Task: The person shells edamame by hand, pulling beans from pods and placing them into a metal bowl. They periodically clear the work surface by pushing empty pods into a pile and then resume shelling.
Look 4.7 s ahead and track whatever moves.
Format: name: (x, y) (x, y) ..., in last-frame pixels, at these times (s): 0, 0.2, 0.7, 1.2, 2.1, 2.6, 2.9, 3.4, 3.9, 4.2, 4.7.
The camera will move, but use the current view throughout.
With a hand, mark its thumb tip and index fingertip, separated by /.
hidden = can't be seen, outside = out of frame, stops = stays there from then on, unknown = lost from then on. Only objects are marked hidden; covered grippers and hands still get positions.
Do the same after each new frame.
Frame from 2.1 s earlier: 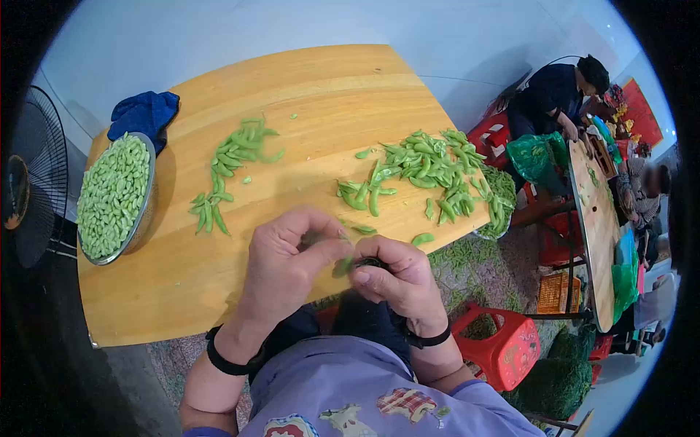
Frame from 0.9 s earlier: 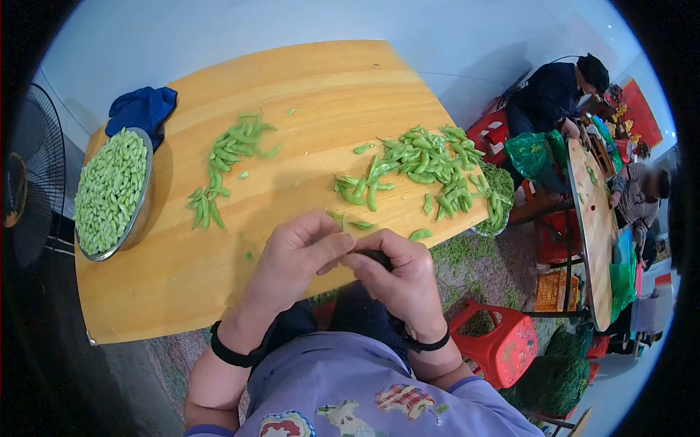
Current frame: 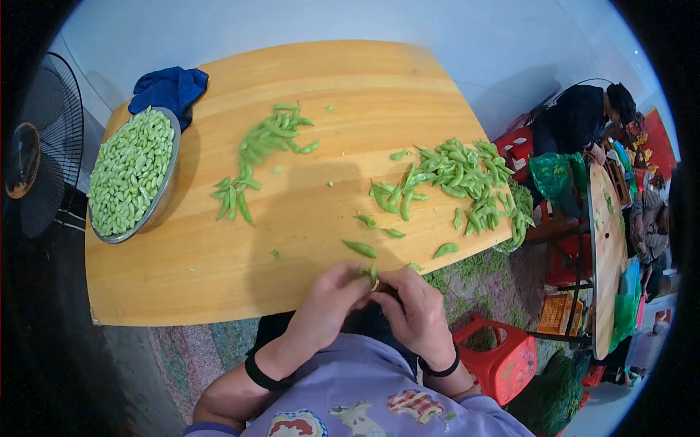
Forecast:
small black shelling blade: (386, 290) (384, 288) (427, 223) (392, 262) (394, 261) (397, 266) (397, 270) (397, 270) (402, 274) (409, 271) (400, 262)
green edamame pod: hidden hidden hidden hidden (370, 250) (371, 256) (374, 260) (377, 261) (381, 277) (390, 239) (376, 251)
left hand: (365, 277)/(373, 273) (368, 291)/(377, 285) (268, 246)/(273, 238) (246, 213)/(245, 206) (367, 230)/(362, 223) (366, 237)/(365, 229) (368, 239)/(368, 230) (372, 242)/(374, 238) (382, 247)/(383, 242) (386, 256)/(377, 251) (363, 256)/(365, 253)
right hand: (377, 297)/(385, 281) (373, 291)/(381, 274) (417, 221)/(422, 211) (378, 268)/(377, 260) (376, 271)/(372, 259) (377, 275)/(370, 262) (383, 276)/(375, 267) (380, 276)/(375, 267) (391, 286)/(381, 275) (392, 271)/(396, 260) (387, 266)/(379, 256)

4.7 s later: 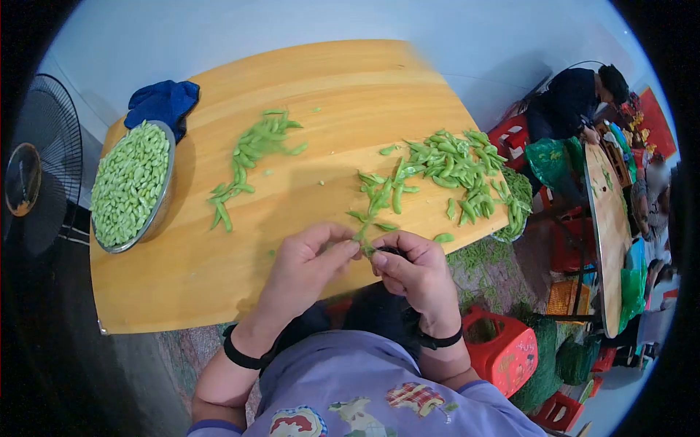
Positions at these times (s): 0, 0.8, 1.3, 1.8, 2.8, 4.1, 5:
small black shelling blade: (389, 252) (371, 251) (368, 251) (392, 221) hidden (353, 255) (383, 264)
green edamame pod: (364, 243) (358, 260) (360, 255) (379, 225) hidden hidden hidden
green edamame pod: (225, 217) (225, 217) (225, 217) (225, 217) (225, 217) (260, 219) (356, 266)
left hand: (352, 248)/(354, 246) (347, 272)/(353, 255) (350, 265)/(348, 260) (249, 238)/(249, 224) (119, 174)/(119, 158) (244, 209)/(246, 206) (350, 250)/(349, 248)
right hand: (376, 257)/(369, 247) (378, 251)/(365, 254) (380, 245)/(374, 254) (403, 220)/(393, 217) (429, 202)/(428, 184) (343, 265)/(332, 259) (368, 272)/(367, 263)

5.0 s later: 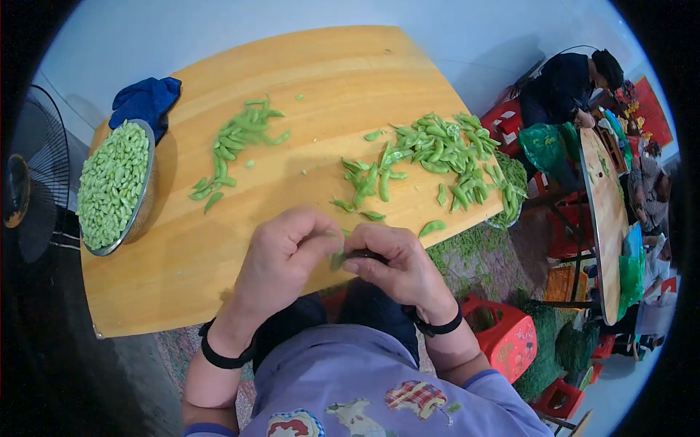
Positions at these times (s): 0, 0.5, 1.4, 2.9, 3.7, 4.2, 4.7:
small black shelling blade: (365, 256) (377, 259) (361, 266) (359, 222) (341, 242) (363, 255) (375, 260)
green edamame pod: (337, 259) (348, 231) hidden hidden hidden hidden hidden
green edamame pod: (213, 201) (213, 201) (213, 201) (213, 201) (262, 220) (327, 253) (340, 268)
left hand: (329, 242)/(329, 240) (347, 237)/(346, 238) (352, 242)/(345, 249) (262, 243)/(267, 235) (251, 228)/(254, 241) (309, 261)/(303, 257) (326, 274)/(326, 287)
right hand: (350, 265)/(348, 255) (359, 261)/(357, 246) (346, 273)/(341, 257) (344, 225)/(347, 213) (326, 254)/(315, 238) (341, 268)/(337, 253) (355, 277)/(349, 262)

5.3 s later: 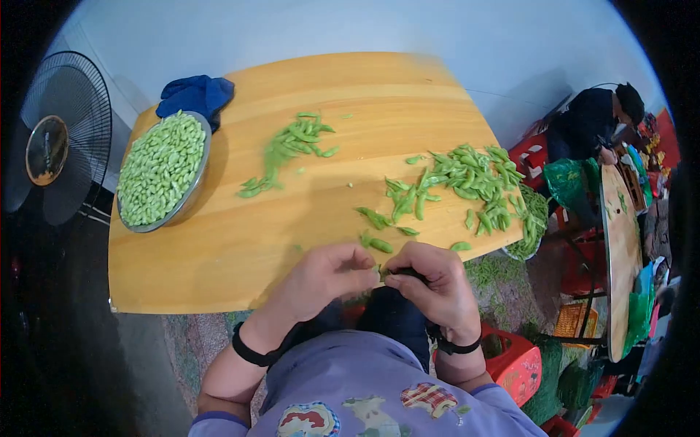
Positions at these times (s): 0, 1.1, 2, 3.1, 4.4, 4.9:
small black shelling blade: (405, 273) (388, 264) (415, 219) (422, 253) (434, 225) (439, 225)
green edamame pod: (378, 272) (367, 259) hidden hidden hidden hidden
left hand: (372, 278)/(370, 271) (357, 250)/(360, 246) (316, 197)/(315, 201) (384, 255)/(377, 255) (312, 181)/(313, 180) (315, 156)/(314, 160)
right hand: (391, 281)/(393, 272) (371, 267)/(372, 261) (404, 220)/(401, 211) (403, 261)/(402, 249) (418, 225)/(417, 218) (451, 202)/(450, 201)

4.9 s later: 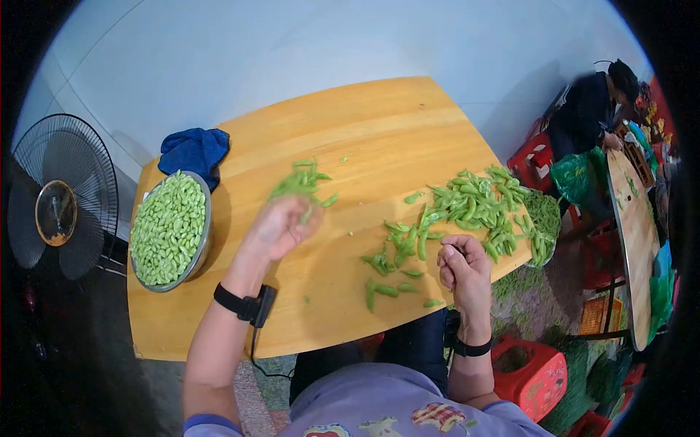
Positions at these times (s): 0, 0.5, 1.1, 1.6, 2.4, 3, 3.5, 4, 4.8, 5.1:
small black shelling blade: (436, 273) (441, 271) (438, 274) (440, 275) (475, 298) (489, 311) (455, 320) (438, 321) hidden hidden
green edamame pod: (307, 213) (346, 233) (413, 267) (417, 274) hidden hidden hidden hidden (402, 319) (395, 320)
left hand: (311, 211)/(311, 215) (351, 206)/(343, 211) (415, 250)/(413, 256) (420, 256)/(415, 263) (448, 280)/(444, 283) (440, 292)/(437, 287) (426, 323)/(423, 319) (411, 325)/(415, 321) (394, 320)/(392, 315) (393, 327)/(389, 313)
right hand: (448, 246)/(447, 245) (427, 271)/(426, 268) (421, 277)/(417, 268) (421, 278)/(420, 272) (467, 308)/(462, 302) (480, 318)/(476, 309) (441, 336)/(437, 333) (429, 336)/(428, 330) (418, 313)/(409, 318) (418, 303)/(411, 308)

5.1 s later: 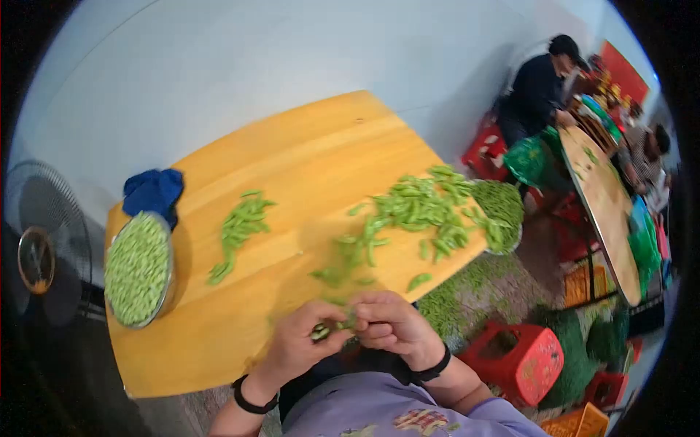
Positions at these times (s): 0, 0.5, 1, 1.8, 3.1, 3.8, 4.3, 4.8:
small black shelling blade: hidden hidden hidden (335, 306) (345, 317) (353, 320) (357, 327) (356, 313)
green edamame pod: hidden hidden hidden hidden (326, 323) (332, 328) (341, 341) (330, 301)
left hand: (344, 331)/(337, 319) (244, 268)/(248, 268) (245, 249)/(244, 242) (291, 300)/(285, 295) (324, 310)/(323, 311) (330, 314)/(330, 313) (324, 320)/(330, 325) (333, 309)/(330, 317)
right hand: (362, 306)/(357, 312) (378, 255)/(366, 248) (358, 291)/(354, 297) (324, 314)/(323, 295) (334, 331)/(335, 321) (344, 335)/(339, 328) (347, 338)/(338, 336) (342, 324)/(343, 320)

